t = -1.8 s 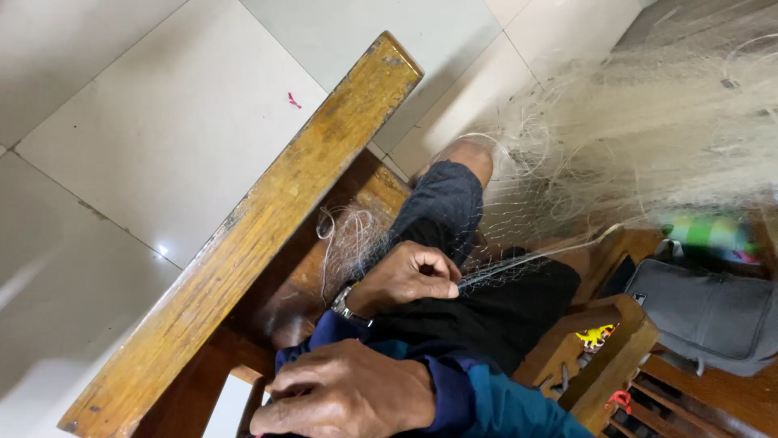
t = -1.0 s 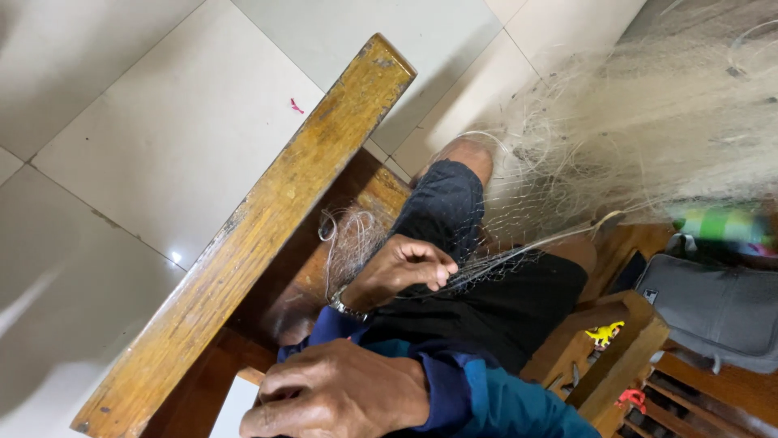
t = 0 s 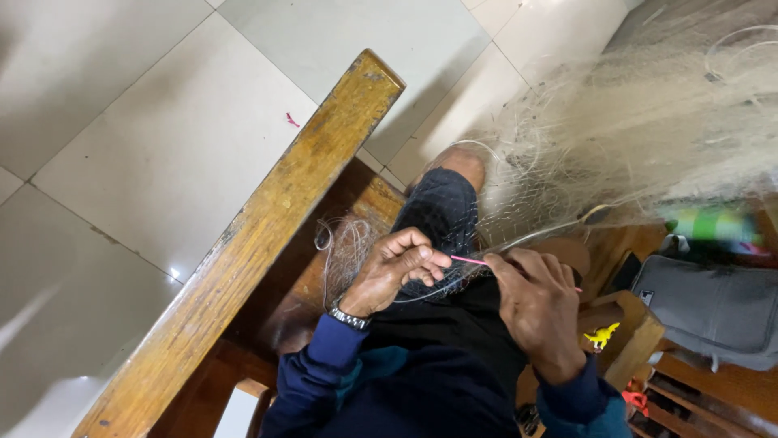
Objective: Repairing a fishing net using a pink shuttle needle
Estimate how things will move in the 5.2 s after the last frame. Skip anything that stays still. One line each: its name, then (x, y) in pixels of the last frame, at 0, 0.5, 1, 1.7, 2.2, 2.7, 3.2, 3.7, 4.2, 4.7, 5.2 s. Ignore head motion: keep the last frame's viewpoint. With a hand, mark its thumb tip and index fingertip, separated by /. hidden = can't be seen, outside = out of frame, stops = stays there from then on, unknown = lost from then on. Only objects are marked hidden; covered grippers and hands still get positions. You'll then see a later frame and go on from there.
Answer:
pink shuttle needle: (492, 265) (479, 267) (452, 271) (452, 274) (368, 365) outside (584, 196) (579, 192) (479, 223) (486, 283) (484, 280)
translucent fishing net: (608, 152) (614, 150) (622, 158) (621, 156) (629, 159) (638, 157) (662, 150) (658, 142) (633, 148) (621, 153) (625, 149)
left hand: (431, 251)/(428, 259) (425, 251)/(426, 261) (430, 261)/(431, 267) (432, 260)/(428, 267) (433, 270)/(432, 279) (434, 280)/(435, 274) (446, 275)/(445, 267) (450, 272)/(454, 261) (450, 294)/(449, 294) (440, 262)/(437, 270) (436, 259)/(433, 266)
right hand: (498, 275)/(487, 258) (484, 274)/(468, 265) (444, 269)/(440, 262) (439, 278)/(431, 268) (347, 375)/(341, 377) outside/(338, 431) (565, 234)/(563, 201) (568, 211)/(576, 178) (498, 223)/(487, 213) (493, 289)/(486, 280) (494, 285)/(486, 275)

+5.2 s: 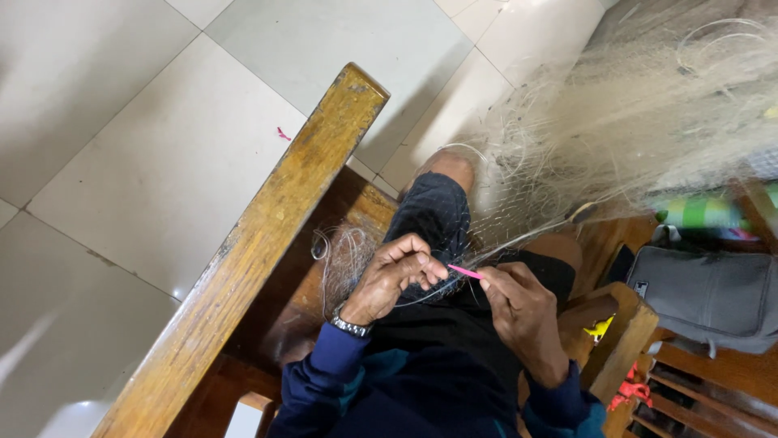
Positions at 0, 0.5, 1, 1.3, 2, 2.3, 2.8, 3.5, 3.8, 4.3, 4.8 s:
pink shuttle needle: (477, 276) (434, 271) (295, 430) (263, 417) (516, 313) (534, 368) (533, 359) (531, 355) (533, 358) (528, 348) (528, 349)
translucent fishing net: (602, 140) (608, 145) (605, 137) (603, 135) (625, 153) (608, 166) (603, 170) (603, 165) (603, 167) (603, 164) (614, 171)
left hand: (428, 258)/(426, 265) (433, 267)/(428, 268) (434, 265)/(426, 267) (426, 261)/(426, 263) (445, 223)/(446, 216) (456, 267)/(459, 269) (461, 336)/(471, 326) (459, 260)/(459, 258) (461, 254)/(459, 258) (448, 250)/(452, 260) (436, 251)/(439, 254)
right hand: (487, 280)/(479, 271) (441, 274)/(440, 263) (310, 427)/(297, 423) (280, 420)/(269, 412) (482, 312)/(473, 309) (501, 361)/(491, 358) (496, 351)/(487, 352) (495, 349)/(487, 351) (497, 350)/(486, 350) (492, 346)/(483, 342) (493, 344)/(484, 345)

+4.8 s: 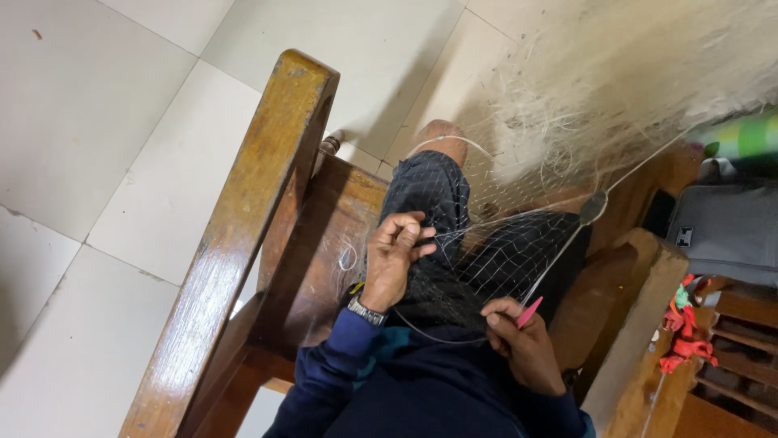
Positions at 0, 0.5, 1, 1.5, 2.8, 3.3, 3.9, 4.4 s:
pink shuttle needle: (528, 315) (516, 304) (545, 323) (516, 196) (418, 235) (406, 241) (306, 303) (290, 143)
translucent fishing net: (590, 109) (593, 104) (587, 104) (565, 94) (537, 92) (541, 91) (552, 101) (543, 92)
left hand: (415, 227)/(418, 230) (386, 199)/(384, 201) (414, 220)/(414, 223) (419, 233)/(421, 238) (415, 235)/(420, 236) (413, 252)/(413, 237) (426, 252)/(420, 240) (421, 251)/(412, 245)
right hand: (489, 314)/(482, 315) (487, 306)/(475, 310) (528, 302)/(527, 295) (522, 223)/(487, 173) (428, 223)/(440, 235) (415, 232)/(392, 228) (325, 281)/(321, 293) (299, 151)/(305, 159)

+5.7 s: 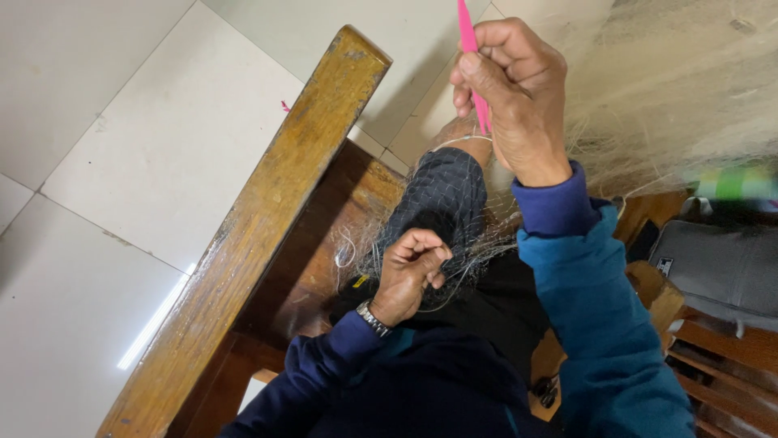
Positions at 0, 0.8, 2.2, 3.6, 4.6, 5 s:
pink shuttle needle: (472, 61) (353, 49) (180, 286) (236, 334) (448, 242) (439, 238)
translucent fishing net: (614, 122) (612, 112) (619, 107) (633, 111) (631, 107) (637, 109)
left hand: (445, 252)/(440, 247) (437, 246)/(438, 235) (421, 228)/(423, 220) (414, 225)/(413, 234) (422, 228)/(419, 233) (433, 237)/(435, 236)
right hand: (461, 56)/(464, 55) (361, 64)/(355, 63) (203, 275)/(183, 271) (199, 352)/(204, 364) (467, 258)/(455, 236) (451, 251)/(449, 239)

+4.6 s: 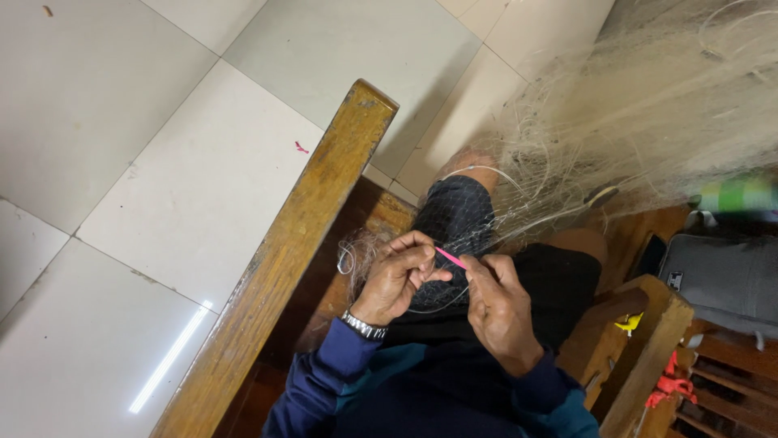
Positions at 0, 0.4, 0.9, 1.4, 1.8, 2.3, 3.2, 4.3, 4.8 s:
pink shuttle needle: (459, 262) (451, 258) (458, 258) (449, 248) (487, 228) (368, 166) (234, 323) (566, 64) (448, 105)
translucent fishing net: (614, 134) (620, 135) (628, 138) (630, 137) (632, 140) (619, 133) (612, 133) (629, 138) (616, 131)
left hand: (434, 250)/(432, 255) (445, 258)/(447, 256) (468, 267)/(470, 269) (467, 276)/(464, 277) (468, 280)/(470, 282) (430, 264)/(442, 239) (418, 268)/(419, 263) (435, 253)/(432, 261) (417, 253)/(415, 245)
right hand: (478, 276)/(465, 256) (463, 269)/(460, 258) (473, 277)/(458, 258) (452, 255)/(454, 250) (489, 198)/(480, 206) (381, 182)/(356, 168) (244, 343)/(206, 346) (587, 41)/(569, 28) (441, 107)/(429, 99)

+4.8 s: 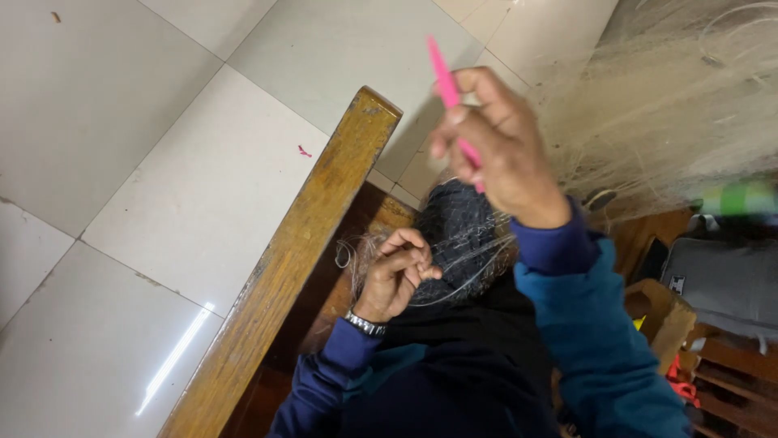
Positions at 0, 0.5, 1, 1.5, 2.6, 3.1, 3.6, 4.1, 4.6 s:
pink shuttle needle: (455, 109) (217, 350) (327, 365) (472, 266) (367, 335) (642, 141) (696, 230) (554, 259) (534, 314)
translucent fishing net: (620, 134) (620, 140) (621, 137) (620, 135) (625, 140) (646, 95) (624, 152) (625, 155) (625, 165)
left hand: (423, 254)/(421, 246) (434, 266)/(439, 275) (441, 256)/(436, 266) (427, 243)/(430, 257) (442, 252)/(440, 268) (442, 263)/(443, 269) (490, 296)/(486, 301) (506, 320)/(507, 321) (506, 329)/(507, 330)
right hand: (447, 111)/(436, 103) (254, 330)/(238, 333) (359, 361)/(326, 350) (487, 276)/(479, 265) (392, 334)/(377, 323) (631, 140)/(639, 147) (698, 227)/(695, 216) (578, 265)/(566, 258) (556, 320)/(556, 322)

